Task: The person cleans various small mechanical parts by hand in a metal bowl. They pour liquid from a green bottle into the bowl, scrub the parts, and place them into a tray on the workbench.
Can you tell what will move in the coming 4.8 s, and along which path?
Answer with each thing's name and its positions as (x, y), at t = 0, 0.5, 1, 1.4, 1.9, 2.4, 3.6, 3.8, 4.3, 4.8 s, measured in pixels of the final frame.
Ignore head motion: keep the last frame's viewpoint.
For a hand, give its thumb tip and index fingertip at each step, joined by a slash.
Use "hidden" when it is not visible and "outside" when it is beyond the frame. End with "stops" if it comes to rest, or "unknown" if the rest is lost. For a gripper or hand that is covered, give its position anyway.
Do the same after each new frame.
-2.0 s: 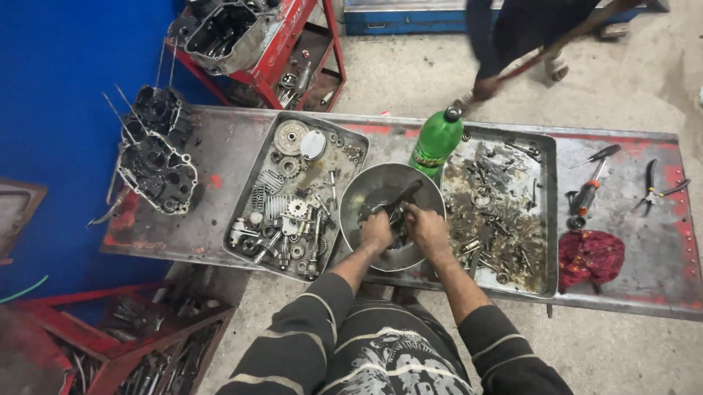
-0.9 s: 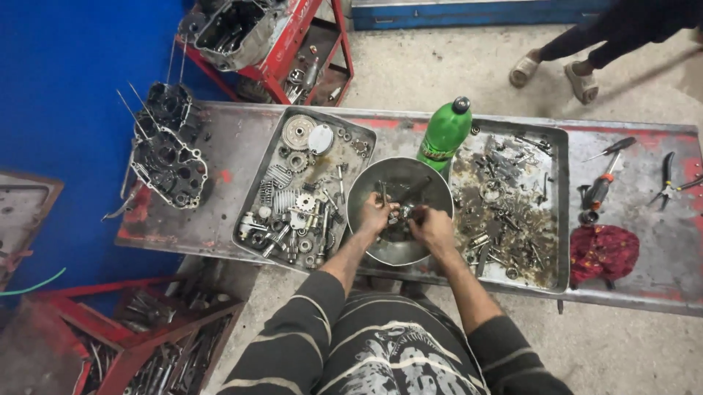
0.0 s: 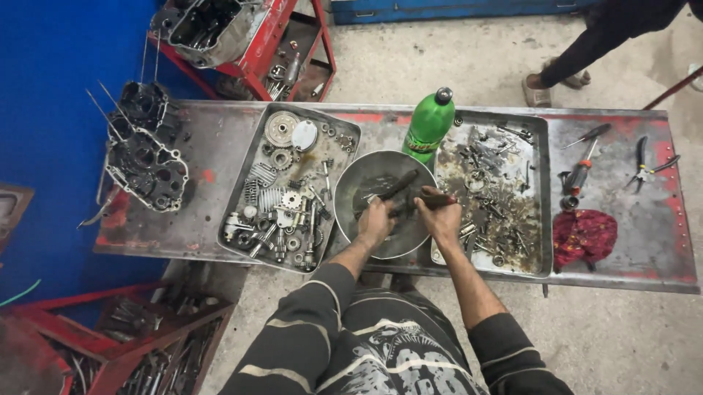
green plastic soda bottle: (429, 124) (429, 124) (429, 124) (429, 124) (429, 124) (429, 124) (481, 143) (489, 148) (487, 148) (485, 163)
brush with red-tipped handle: (428, 201) (398, 209) (405, 214) (405, 219) (404, 203) (405, 202) hidden hidden (416, 208) (416, 208)
bunch of long steel bolts: (381, 205) (370, 202) (371, 198) (371, 194) (371, 197) (367, 203) (381, 204) (383, 211) (384, 217) (385, 210)
left hand: (392, 216)/(392, 208) (384, 206)/(382, 211) (387, 193)/(384, 196) (388, 191)/(385, 193) (377, 204)/(376, 196) (374, 212)/(377, 206) (385, 193)/(389, 194) (386, 196)/(391, 197) (379, 205)/(390, 207) (391, 201)/(398, 201)
right hand: (416, 202)/(423, 192) (397, 212)/(398, 203) (389, 220)/(394, 210) (398, 227)/(403, 216) (381, 207)/(387, 193) (414, 179)/(414, 171) (437, 163)/(475, 139) (445, 156)/(489, 136) (438, 158)/(494, 140) (434, 176)/(491, 151)

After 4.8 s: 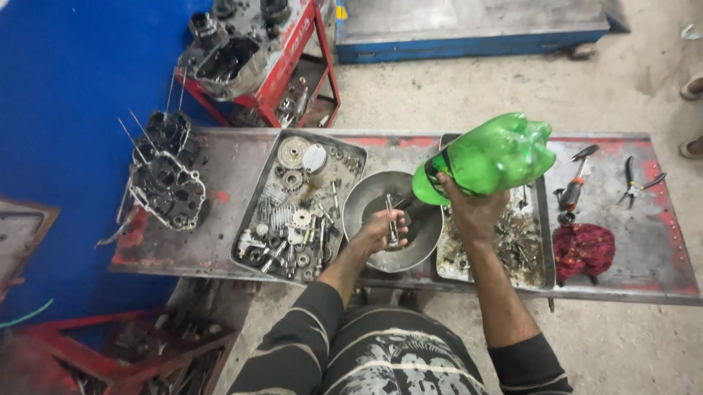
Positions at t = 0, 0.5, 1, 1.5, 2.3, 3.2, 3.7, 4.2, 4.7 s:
green plastic soda bottle: (483, 161) (486, 157) (492, 165) (503, 155) (507, 152) (416, 156) (434, 141) stops
bunch of long steel bolts: (392, 221) (391, 227) (390, 218) (391, 217) (390, 215) (387, 204) (400, 191) (436, 118) (344, 192)
left hand: (397, 212)/(404, 213) (399, 217)/(404, 216) (393, 210)/(401, 208) (393, 207)/(403, 207) (391, 209)/(398, 205) (391, 205)/(389, 199) (404, 198)/(404, 194) (443, 134)/(441, 118) (357, 195)/(354, 187)
right hand: (439, 177)/(489, 152) (441, 174)/(493, 147) (440, 183)/(490, 155) (452, 172)/(514, 148) (453, 177)/(508, 147) (431, 144)/(418, 149) (450, 147)/(424, 149) (475, 192)/(462, 197) (438, 218)/(434, 221)

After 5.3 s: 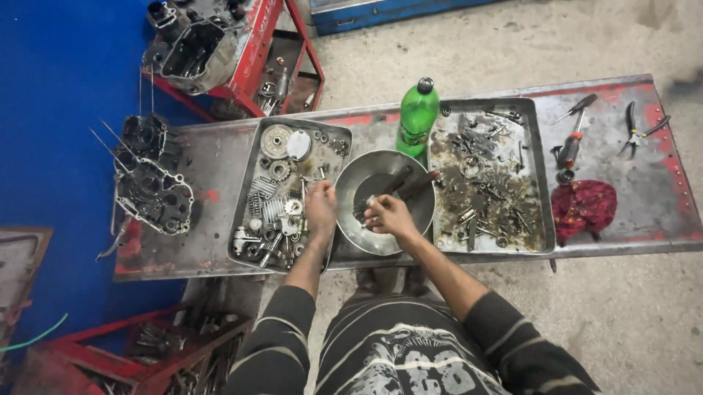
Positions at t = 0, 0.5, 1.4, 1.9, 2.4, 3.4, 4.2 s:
handful of short bolts and small metal parts: hidden hidden (468, 220) (476, 217) (483, 211) (478, 187) (471, 173)
left hand: (331, 187)/(333, 183) (385, 207)/(375, 200) (459, 218)/(462, 211) (474, 224)/(471, 215) (487, 219)/(478, 211) (481, 184)/(481, 184) (475, 172)/(475, 172)
right hand: (366, 203)/(368, 205) (388, 204)/(390, 204) (480, 217)/(484, 215) (491, 229)/(494, 223) (494, 212)/(497, 209) (519, 176)/(518, 177) (517, 118)/(516, 113)

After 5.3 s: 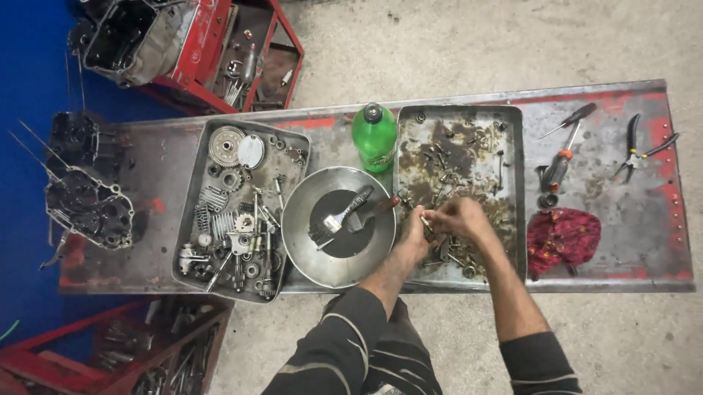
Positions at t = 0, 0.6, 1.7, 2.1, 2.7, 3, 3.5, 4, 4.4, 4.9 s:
brush with red-tipped handle: (371, 213) (371, 213) (371, 213) (371, 213) (371, 213) (371, 213) (361, 220) (356, 233) (359, 224) (356, 233)
handful of short bolts and small metal parts: (426, 223) (424, 218) (420, 223) (418, 223) (420, 224) (395, 226) (334, 246) stops
left hand: (420, 207)/(434, 213) (415, 198)/(426, 202) (409, 205)/(422, 209) (408, 205)/(419, 208) (412, 200)/(427, 206) (385, 209)/(403, 213) (322, 229)/(339, 232) (324, 225)/(341, 230) (318, 224)/(330, 239) (325, 223)/(336, 234)
right hand: (432, 222)/(435, 226) (440, 197)/(446, 196) (456, 173)/(451, 169) (423, 155)/(430, 147) (424, 224)/(421, 213) (398, 224)/(399, 215) (342, 226)/(347, 220) (322, 251)/(335, 244) (343, 237)/(346, 231) (323, 250)/(329, 241)

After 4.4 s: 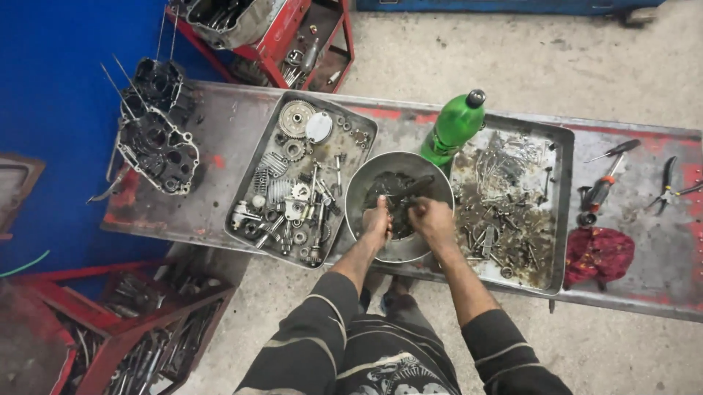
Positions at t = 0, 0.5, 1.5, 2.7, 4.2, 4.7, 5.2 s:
handful of short bolts and small metal parts: (388, 221) (387, 220) (381, 212) (377, 205) (389, 215) (381, 210) (383, 211)
left hand: (383, 198)/(390, 213) (386, 199)/(393, 212) (375, 184)/(381, 196) (370, 189)/(374, 191) (382, 189)/(389, 204) (381, 187)/(392, 201) (383, 189)/(386, 208)
right hand: (412, 209)/(414, 206) (397, 215)/(401, 210) (397, 223)/(403, 211) (405, 219)/(404, 211) (408, 204)/(413, 198) (409, 221)/(410, 221) (401, 216)/(404, 209)

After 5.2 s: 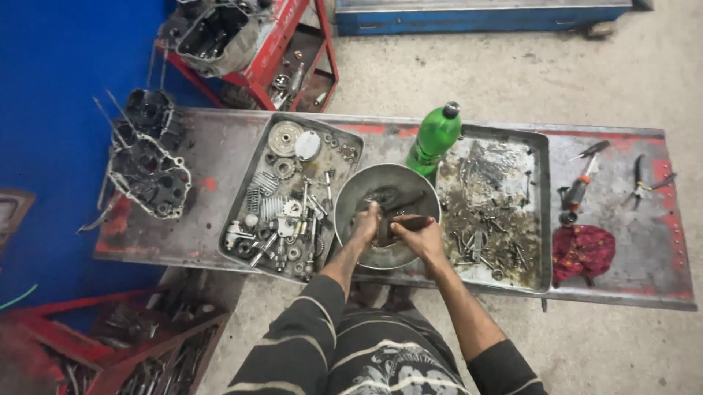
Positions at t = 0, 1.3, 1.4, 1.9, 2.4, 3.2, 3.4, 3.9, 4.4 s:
green plastic soda bottle: (435, 137) (445, 131) (444, 115) (492, 192) (525, 194) (545, 187) (539, 188) (551, 187) (552, 176)
left hand: (374, 201)/(379, 219) (381, 213)/(387, 216) (377, 212)/(385, 212) (386, 204)/(392, 211) (388, 205)/(391, 216) (386, 205)/(390, 216) (385, 202)/(388, 213) (381, 203)/(397, 209) (379, 200)/(397, 210)
right hand: (392, 225)/(395, 218) (433, 149)/(458, 123) (426, 142)/(453, 111) (438, 204)/(468, 185) (461, 199)/(517, 184) (478, 193)/(532, 175) (477, 200)/(534, 187) (484, 193)/(549, 184) (483, 188)/(548, 177)

